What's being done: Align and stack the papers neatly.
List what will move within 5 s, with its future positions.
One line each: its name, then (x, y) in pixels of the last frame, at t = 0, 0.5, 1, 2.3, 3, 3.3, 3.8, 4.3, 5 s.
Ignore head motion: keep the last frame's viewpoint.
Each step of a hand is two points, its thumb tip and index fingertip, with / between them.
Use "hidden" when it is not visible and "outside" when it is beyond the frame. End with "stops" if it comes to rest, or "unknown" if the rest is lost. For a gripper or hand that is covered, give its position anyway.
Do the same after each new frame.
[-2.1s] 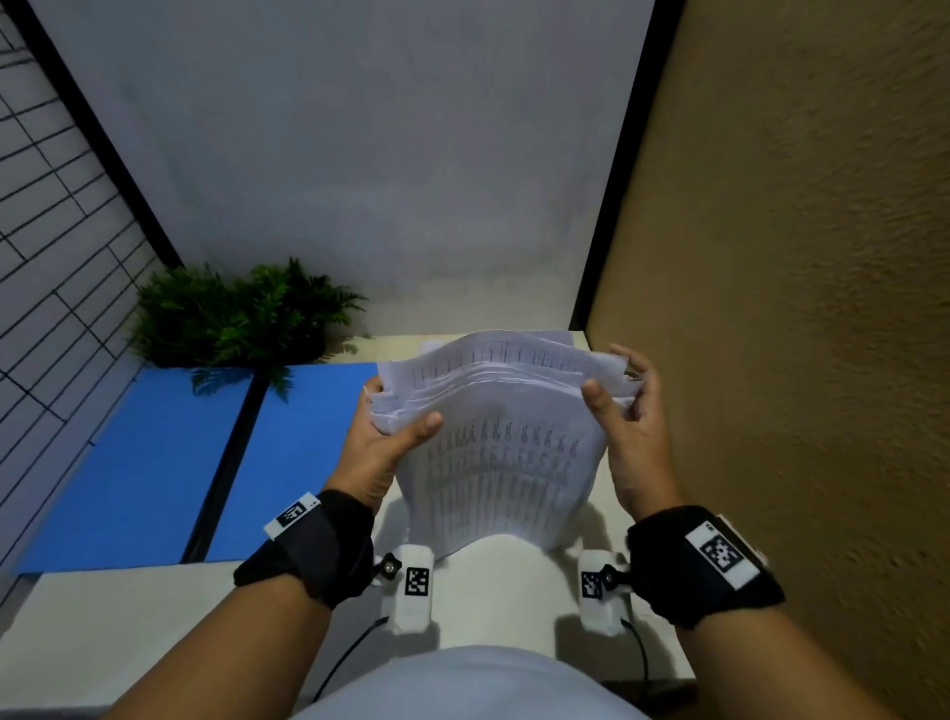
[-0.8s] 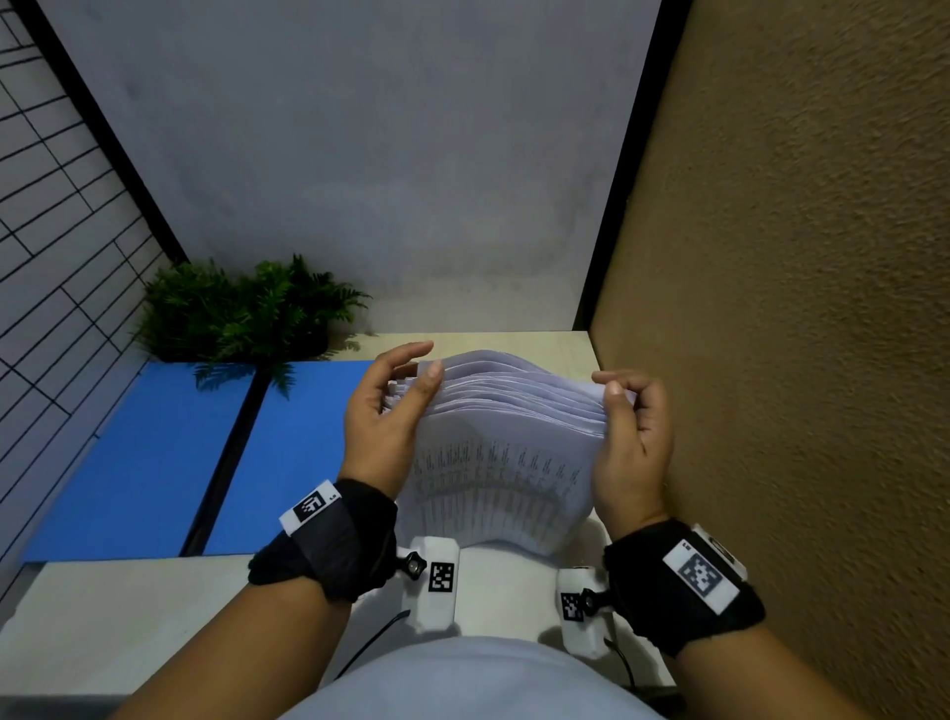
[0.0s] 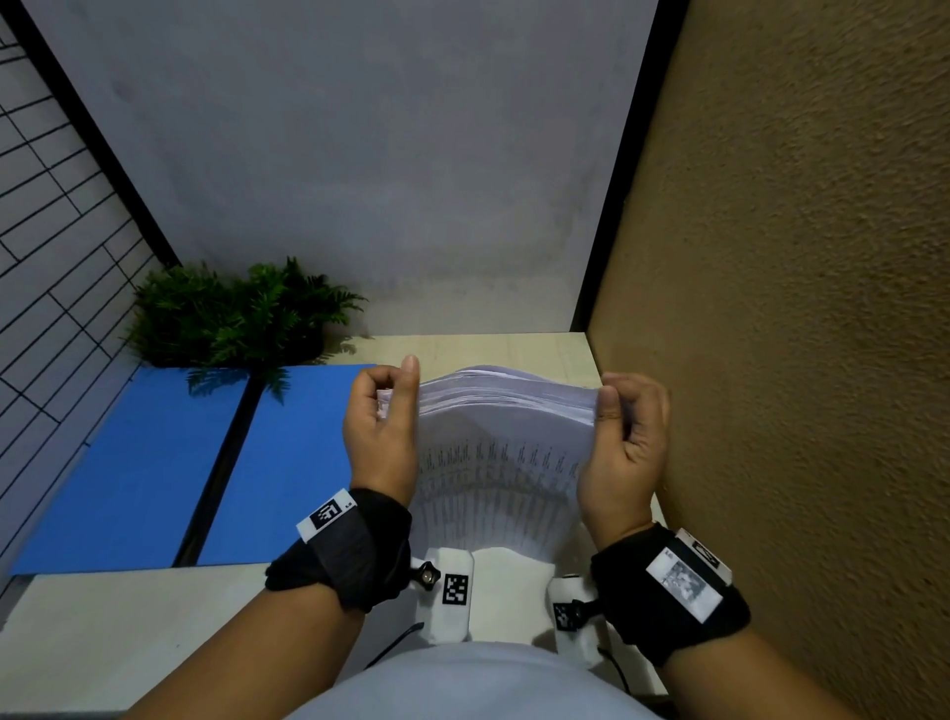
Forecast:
stack of printed white papers: (497, 462) (489, 452) (494, 447) (485, 435) (482, 430) (484, 428) (494, 412) (493, 416) (495, 428)
left hand: (408, 363)/(411, 381) (403, 367)/(406, 379) (462, 427)/(430, 387) (411, 366)/(402, 347) (460, 414)/(404, 347) (466, 413)/(398, 342) (471, 415)/(416, 351) (459, 406)/(442, 378) (479, 416)/(399, 341)
right hand: (609, 391)/(598, 391) (563, 398)/(566, 376) (536, 423)/(602, 360) (543, 394)/(562, 365) (544, 376)/(555, 371) (538, 382)/(554, 368) (534, 391)/(579, 355) (535, 402)/(557, 370) (538, 385)/(564, 364)

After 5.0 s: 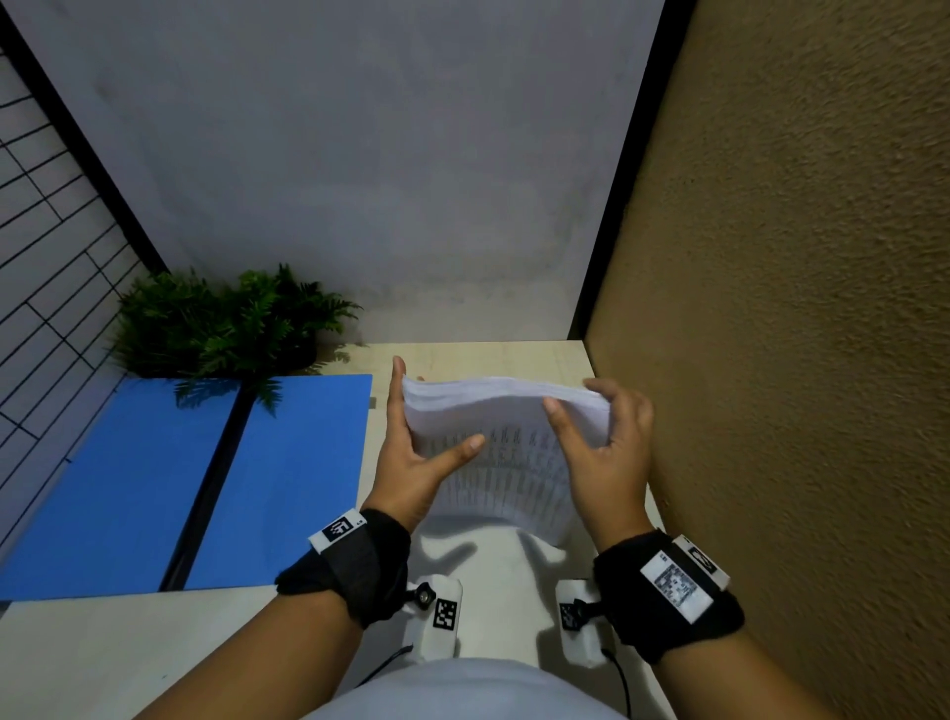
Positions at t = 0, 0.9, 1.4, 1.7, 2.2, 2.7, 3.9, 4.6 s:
stack of printed white papers: (500, 453) (501, 443) (500, 441) (500, 448) (497, 451) (504, 440) (513, 438) (504, 474)
left hand: (484, 440)/(399, 360) (456, 444)/(436, 415) (454, 399)/(423, 358) (423, 367)/(434, 369) (415, 366)/(422, 351) (481, 411)/(424, 350) (464, 408)/(459, 417) (425, 473)/(402, 446)
right hand: (545, 408)/(571, 386) (537, 440)/(559, 414) (549, 428)/(591, 380) (545, 426)/(592, 369) (553, 415)/(564, 391) (560, 403)/(584, 372) (500, 399)/(507, 398) (580, 485)/(594, 458)

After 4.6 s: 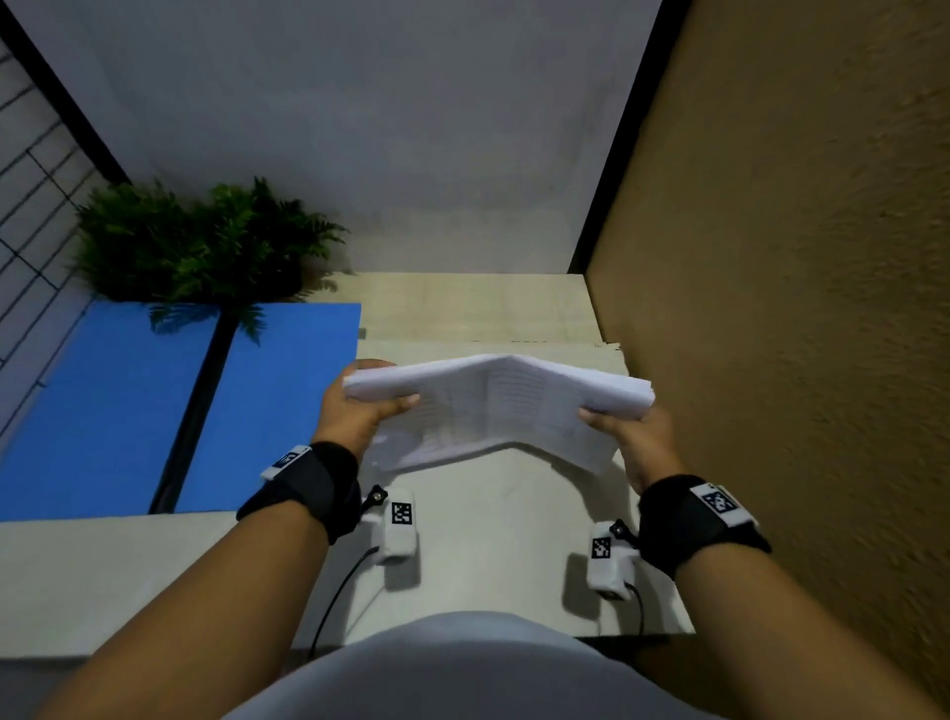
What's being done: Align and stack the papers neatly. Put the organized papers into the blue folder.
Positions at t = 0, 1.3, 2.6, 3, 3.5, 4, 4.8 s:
stack of printed white papers: (499, 407) (495, 424) (479, 369) (483, 381) (487, 381) (366, 387) (293, 435)
blue folder with black spine: (197, 405) (197, 405) (197, 405) (197, 405) (197, 405) (165, 400) (189, 466)
left hand: (417, 404)/(393, 376) (409, 440)/(394, 407) (433, 378)/(409, 344) (458, 339)/(423, 310) (437, 394)/(428, 375) (239, 401)/(231, 406) (209, 560)/(184, 571)
right hand: (577, 419)/(593, 392) (586, 437)/(615, 381) (525, 369)/(530, 350) (531, 332)/(561, 284) (514, 414)/(526, 384) (432, 444)/(431, 424) (336, 487)/(348, 464)

